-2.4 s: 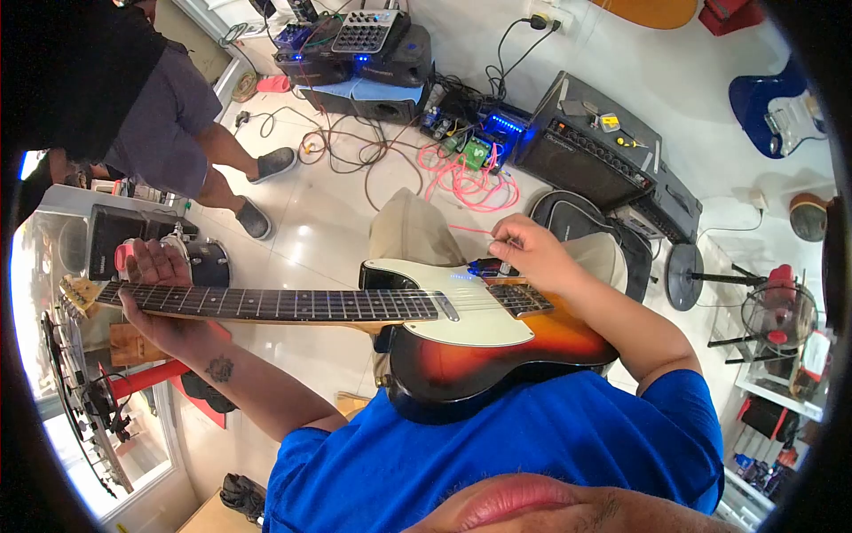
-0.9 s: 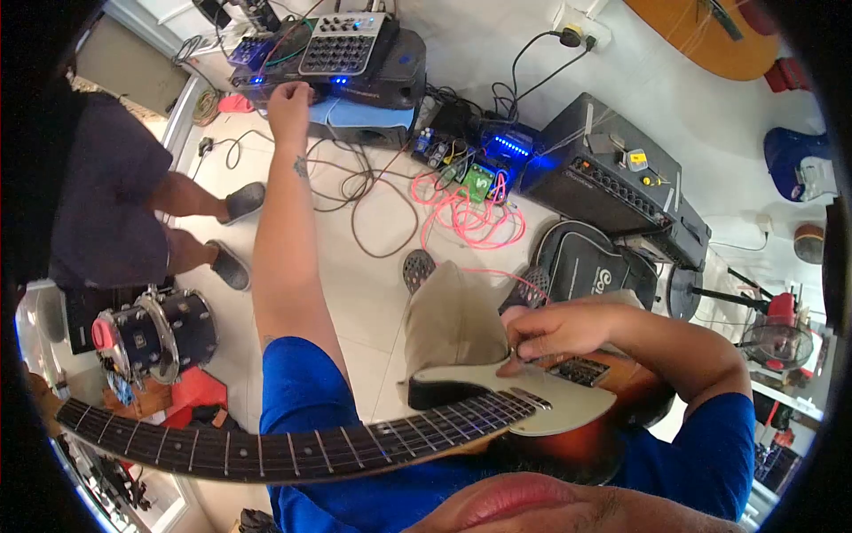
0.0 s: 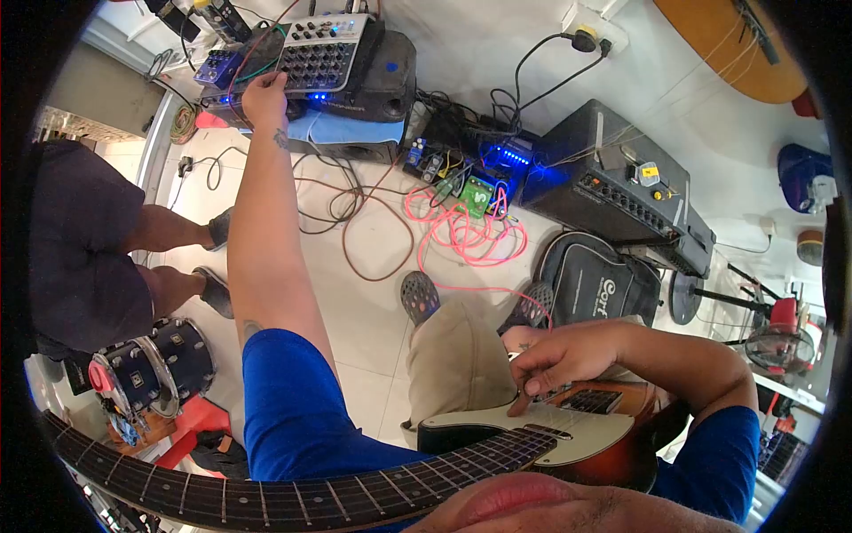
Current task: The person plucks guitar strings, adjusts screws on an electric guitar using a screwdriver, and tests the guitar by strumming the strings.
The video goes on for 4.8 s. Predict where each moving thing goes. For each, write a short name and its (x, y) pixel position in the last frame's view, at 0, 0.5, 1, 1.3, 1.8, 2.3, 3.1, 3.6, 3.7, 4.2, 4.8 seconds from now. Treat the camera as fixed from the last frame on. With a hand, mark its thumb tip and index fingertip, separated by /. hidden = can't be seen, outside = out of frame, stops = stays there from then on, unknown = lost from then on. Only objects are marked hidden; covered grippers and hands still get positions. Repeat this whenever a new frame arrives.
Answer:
sunburst electric guitar: (549, 440) (549, 441) (556, 469) (535, 485) (438, 437) (471, 456) (393, 520) (390, 528) (388, 527) stops
left hand: (284, 74)/(278, 75) (272, 119)/(258, 118) outside/(168, 529) unknown
right hand: (528, 392)/(523, 395) (514, 391)/(507, 404) (494, 431)/(487, 437) (489, 460)/(481, 450) (627, 335)/(624, 325) (607, 364)/(592, 361) (498, 232)/(495, 218) (474, 220)/(469, 200) (467, 212)/(461, 191) (463, 202)/(456, 189) (449, 191)/(444, 175)

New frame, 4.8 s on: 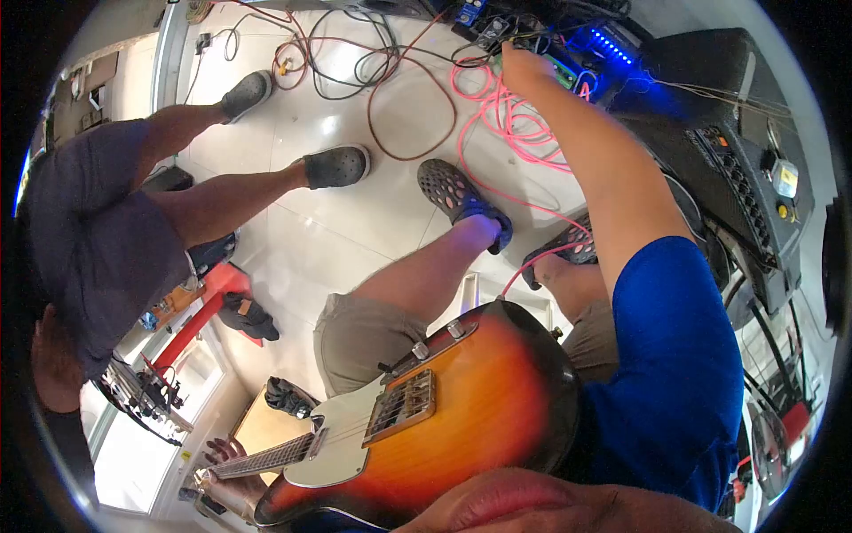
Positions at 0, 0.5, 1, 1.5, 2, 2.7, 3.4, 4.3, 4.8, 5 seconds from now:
left hand: (210, 473)/(209, 458) (211, 473)/(210, 457) (208, 470)/(207, 453) (202, 461)/(202, 441) (200, 461)/(200, 440) (198, 364)/(195, 329) (435, 34)/(440, 26) (412, 50)/(422, 18) (426, 51)/(438, 24) (430, 56)/(434, 27)
right hand: (511, 68)/(509, 45) (518, 69)/(514, 51) (494, 59)/(495, 47) (494, 64)/(489, 38) (491, 76)/(487, 44) (512, 105)/(503, 59) (481, 61)/(476, 36) (473, 43)/(464, 18) (552, 157)/(530, 133) (568, 145)/(551, 109)

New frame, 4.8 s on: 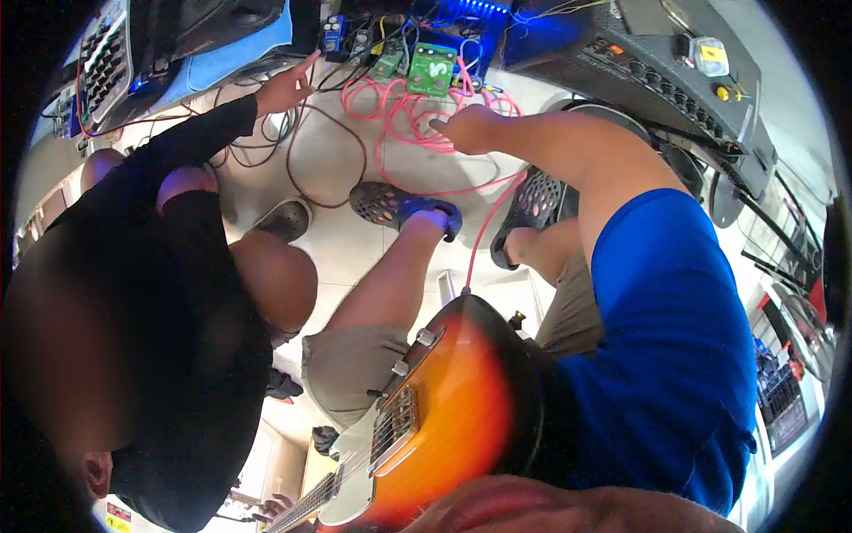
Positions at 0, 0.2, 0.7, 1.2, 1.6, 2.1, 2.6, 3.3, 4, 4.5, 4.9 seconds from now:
sunburst electric guitar: (359, 466) (360, 467) (366, 467) (368, 467) (370, 468) (369, 470) (406, 432) (419, 520) (430, 518) (439, 516) (453, 461)
left hand: (308, 90)/(309, 59) (311, 95)/(305, 65) (387, 140)/(367, 116) (411, 150)/(389, 134) (407, 166)/(387, 156) (270, 412)/(270, 400) (301, 517)/(300, 504) (294, 508)/(301, 503) (300, 512)/(305, 507) (307, 525)/(313, 520) outside
right hand: (459, 138)/(429, 124) (469, 120)/(439, 92) (467, 127)/(445, 88) (433, 120)/(416, 80) (432, 111)/(417, 80) (439, 115)/(412, 74) (469, 169)/(467, 153) (615, 487)/(596, 466) (571, 499)/(555, 487) (620, 451)/(613, 428) outside

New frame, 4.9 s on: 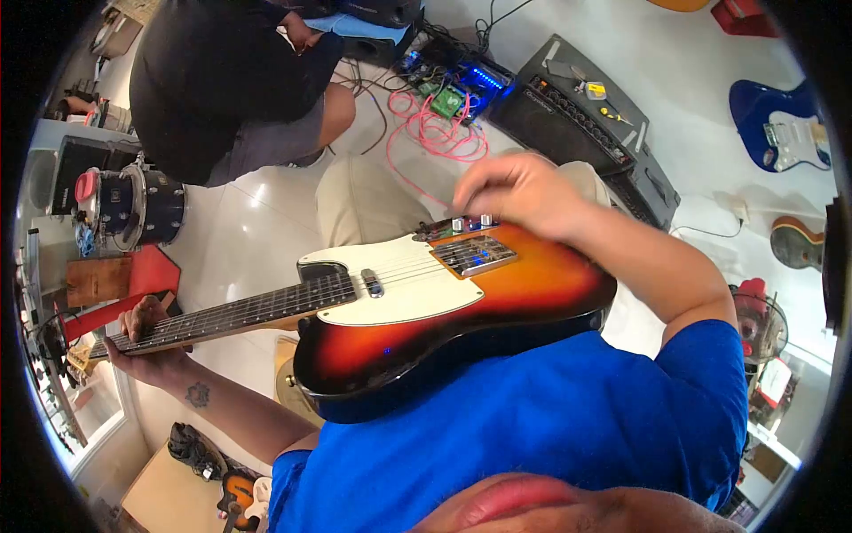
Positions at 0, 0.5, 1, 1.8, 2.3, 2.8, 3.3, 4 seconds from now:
sunburst electric guitar: (386, 288) (396, 277) (397, 274) (394, 281) (377, 292) (369, 295) (388, 284) (383, 281)
left hand: (110, 337)/(127, 334) (93, 340)/(115, 325) (215, 327)/(229, 289) (215, 323)/(234, 289) (205, 321)/(227, 290) (208, 325)/(227, 300) (210, 319)/(232, 290) (190, 350)/(200, 289)
right hand: (480, 208)/(470, 204) (450, 249)/(465, 249) (441, 236)/(448, 237) (441, 212)/(450, 218) (521, 141)/(516, 153) (457, 178)/(462, 187) (433, 244)/(443, 242) (453, 250)/(459, 248)

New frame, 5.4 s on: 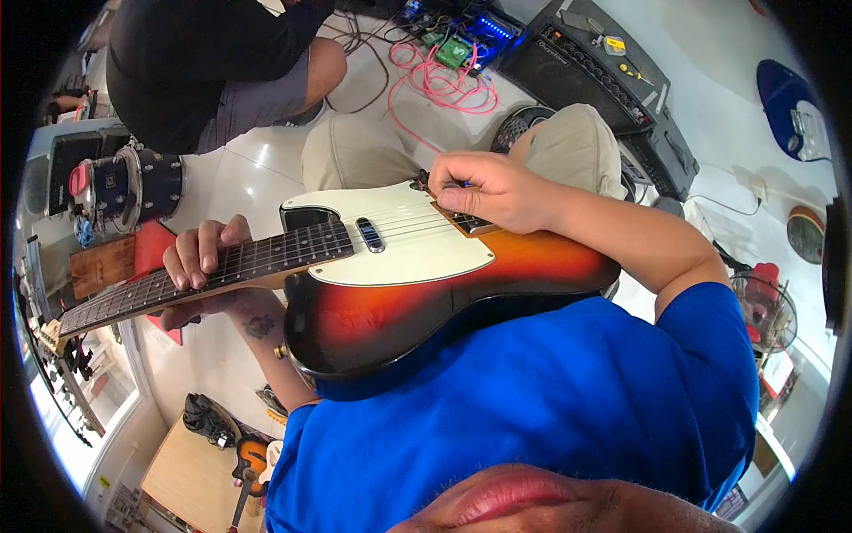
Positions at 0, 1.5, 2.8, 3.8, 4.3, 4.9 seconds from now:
sunburst electric guitar: (383, 245) (384, 244) (390, 216) (366, 176) (366, 169) (370, 165)
left hand: (171, 330)/(183, 291) (154, 310)/(173, 246) (163, 220)/(185, 192) (169, 224)/(181, 221) (171, 218)/(183, 213) (171, 219)/(183, 212)
right hand: (441, 205)/(450, 201) (525, 107)/(524, 102) (588, 202)/(594, 201) (493, 124)/(493, 119) stops

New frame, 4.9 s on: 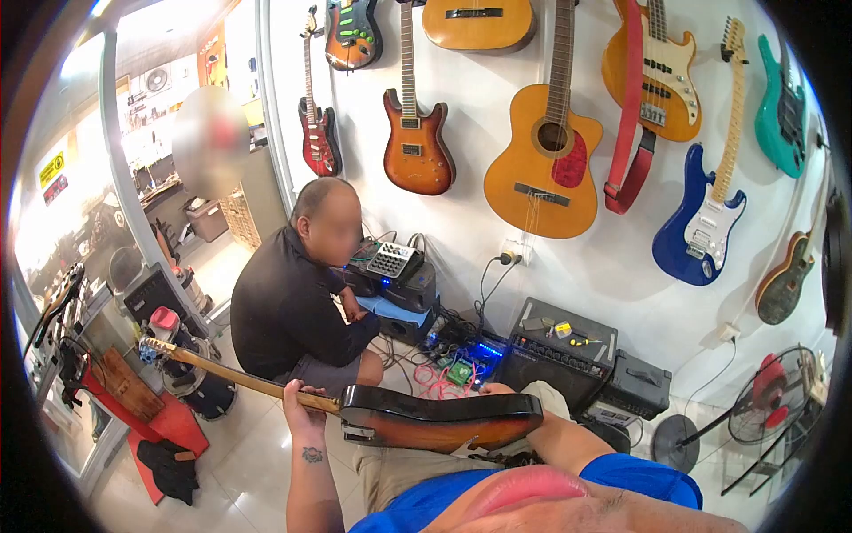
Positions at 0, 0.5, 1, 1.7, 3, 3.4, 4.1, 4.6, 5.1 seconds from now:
sunburst electric guitar: (399, 414) (399, 414) (401, 412) (401, 412) (417, 425) (414, 408) (402, 413) stops
yellow and black screwdriver: (580, 341) (580, 341) (580, 341) (580, 341) (580, 341) (580, 341) (577, 333) (485, 364) (497, 361)
left hand: (294, 381)/(299, 384) (294, 380)/(300, 384) (295, 379)/(300, 383) (296, 378)/(301, 383) (299, 381)/(307, 378) (307, 374)/(313, 369) (298, 386)/(306, 378) (293, 393)/(278, 375) (341, 409)/(352, 397)
right hand: (478, 404)/(480, 401) (480, 403)/(480, 401) (479, 405)/(479, 403) (478, 403)/(479, 401) (593, 349)/(596, 352) (584, 324)/(588, 325) (576, 328)/(579, 332) (492, 371)/(480, 361) (504, 368)/(497, 359)

